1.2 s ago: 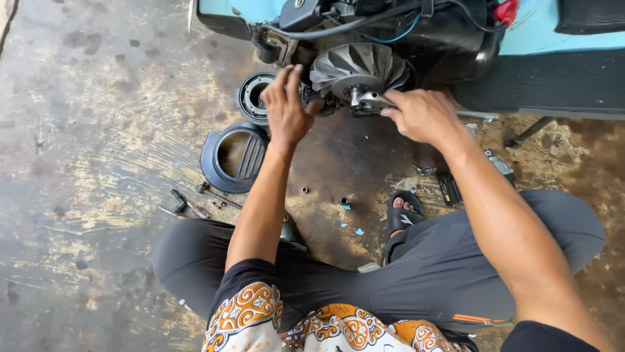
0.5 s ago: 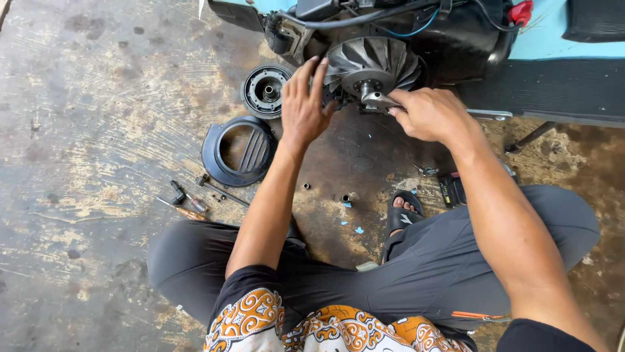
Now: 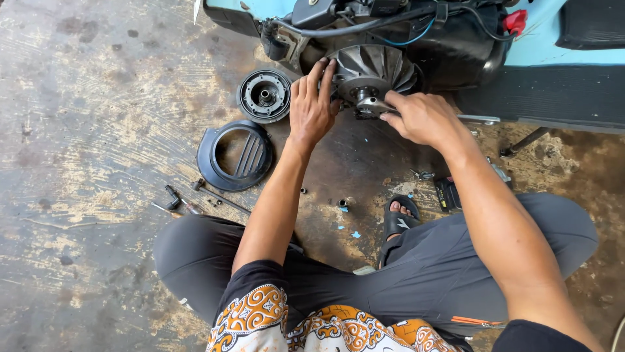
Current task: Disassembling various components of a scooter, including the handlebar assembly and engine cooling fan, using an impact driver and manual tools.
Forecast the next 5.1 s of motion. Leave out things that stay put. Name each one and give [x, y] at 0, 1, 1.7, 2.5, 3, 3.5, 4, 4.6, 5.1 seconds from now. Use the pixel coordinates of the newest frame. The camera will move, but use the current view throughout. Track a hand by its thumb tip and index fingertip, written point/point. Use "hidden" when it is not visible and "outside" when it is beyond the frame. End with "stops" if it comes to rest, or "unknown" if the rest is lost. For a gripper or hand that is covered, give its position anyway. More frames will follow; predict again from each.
long chrome wrench: [424, 111] [381, 131] [414, 130] [443, 86] [439, 89] [441, 84] [440, 83] [436, 107] [396, 125]
grey finned cooling fan: [371, 74] [380, 72] [357, 85] [373, 70] [371, 70] [371, 70] [371, 71] [369, 79] [371, 73]
left hand: [336, 98]/[330, 61] [354, 92]/[339, 66] [358, 132]/[326, 112] [345, 102]/[335, 60] [354, 102]/[339, 60] [355, 103]/[339, 61] [355, 106]/[340, 61] [349, 96]/[338, 72] [355, 92]/[330, 71]
right hand: [387, 116]/[395, 104] [367, 127]/[368, 125] [384, 134]/[401, 133] [391, 104]/[389, 88] [382, 114]/[387, 91] [389, 106]/[383, 88] [386, 110]/[386, 93] [400, 118]/[420, 114] [379, 122]/[389, 131]

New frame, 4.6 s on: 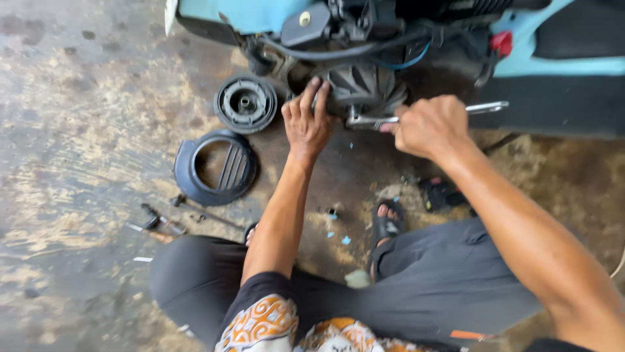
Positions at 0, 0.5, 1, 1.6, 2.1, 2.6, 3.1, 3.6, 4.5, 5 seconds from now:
long chrome wrench: [426, 115] [385, 132] [345, 151] [406, 121] [413, 123] [415, 121] [418, 114] [416, 113] [410, 114] [393, 123]
grey finned cooling fan: [362, 91] [358, 90] [349, 98] [345, 71] [357, 71] [359, 71] [358, 69] [358, 68] [358, 78] [360, 80]
left hand: [338, 106]/[327, 82] [342, 100]/[318, 81] [337, 107]/[315, 88] [336, 111]/[307, 79] [342, 82]/[370, 62] [357, 94]/[359, 61] [337, 92]/[348, 57] [339, 94]/[338, 59] [349, 99]/[332, 71] [340, 85]/[327, 70]
right hand: [392, 127]/[409, 121] [369, 131]/[377, 137] [342, 148]/[335, 163] [390, 121]/[408, 127] [397, 120]/[412, 130] [395, 119]/[414, 125] [394, 115]/[416, 120] [391, 115]/[411, 117] [384, 118]/[407, 121] [375, 126]/[391, 133]

